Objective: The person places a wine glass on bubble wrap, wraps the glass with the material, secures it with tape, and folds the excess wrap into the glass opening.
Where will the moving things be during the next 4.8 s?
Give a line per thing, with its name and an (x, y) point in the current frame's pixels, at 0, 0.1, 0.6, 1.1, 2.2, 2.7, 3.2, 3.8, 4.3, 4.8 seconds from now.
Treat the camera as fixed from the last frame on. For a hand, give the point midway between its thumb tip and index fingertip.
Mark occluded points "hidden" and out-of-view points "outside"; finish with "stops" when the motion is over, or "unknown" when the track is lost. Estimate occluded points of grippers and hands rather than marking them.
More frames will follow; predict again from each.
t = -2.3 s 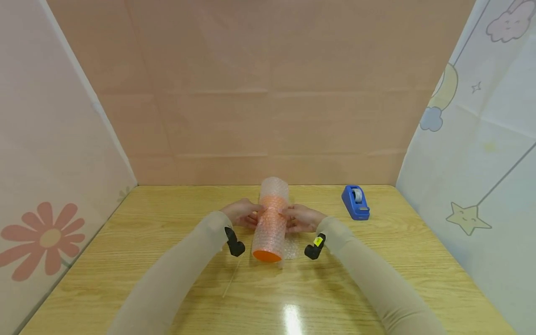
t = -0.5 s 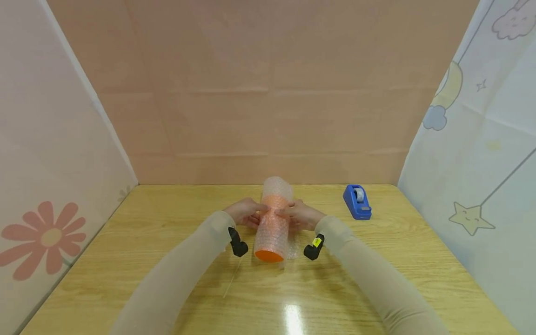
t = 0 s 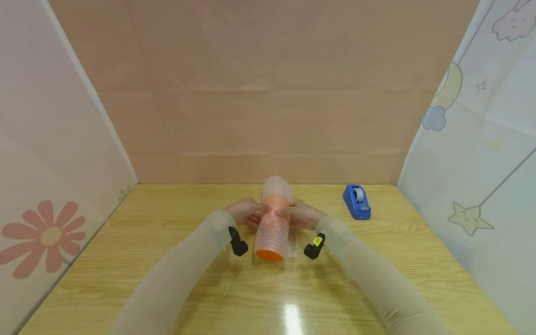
left hand: (271, 212) (271, 212) (270, 211) (271, 212) (271, 213) (270, 214) (270, 214) (270, 214) (273, 212) (281, 214)

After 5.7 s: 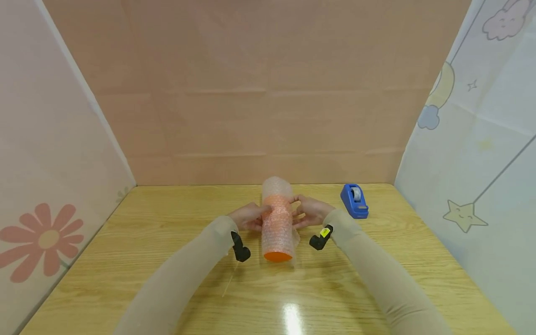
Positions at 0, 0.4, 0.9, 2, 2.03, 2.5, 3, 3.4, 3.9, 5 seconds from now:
left hand: (277, 216) (277, 216) (273, 215) (278, 208) (278, 208) (275, 207) (271, 210) (272, 211) (274, 215) (268, 209)
right hand: (295, 210) (295, 214) (294, 216) (293, 215) (293, 215) (292, 219) (288, 220) (290, 218) (294, 213) (288, 213)

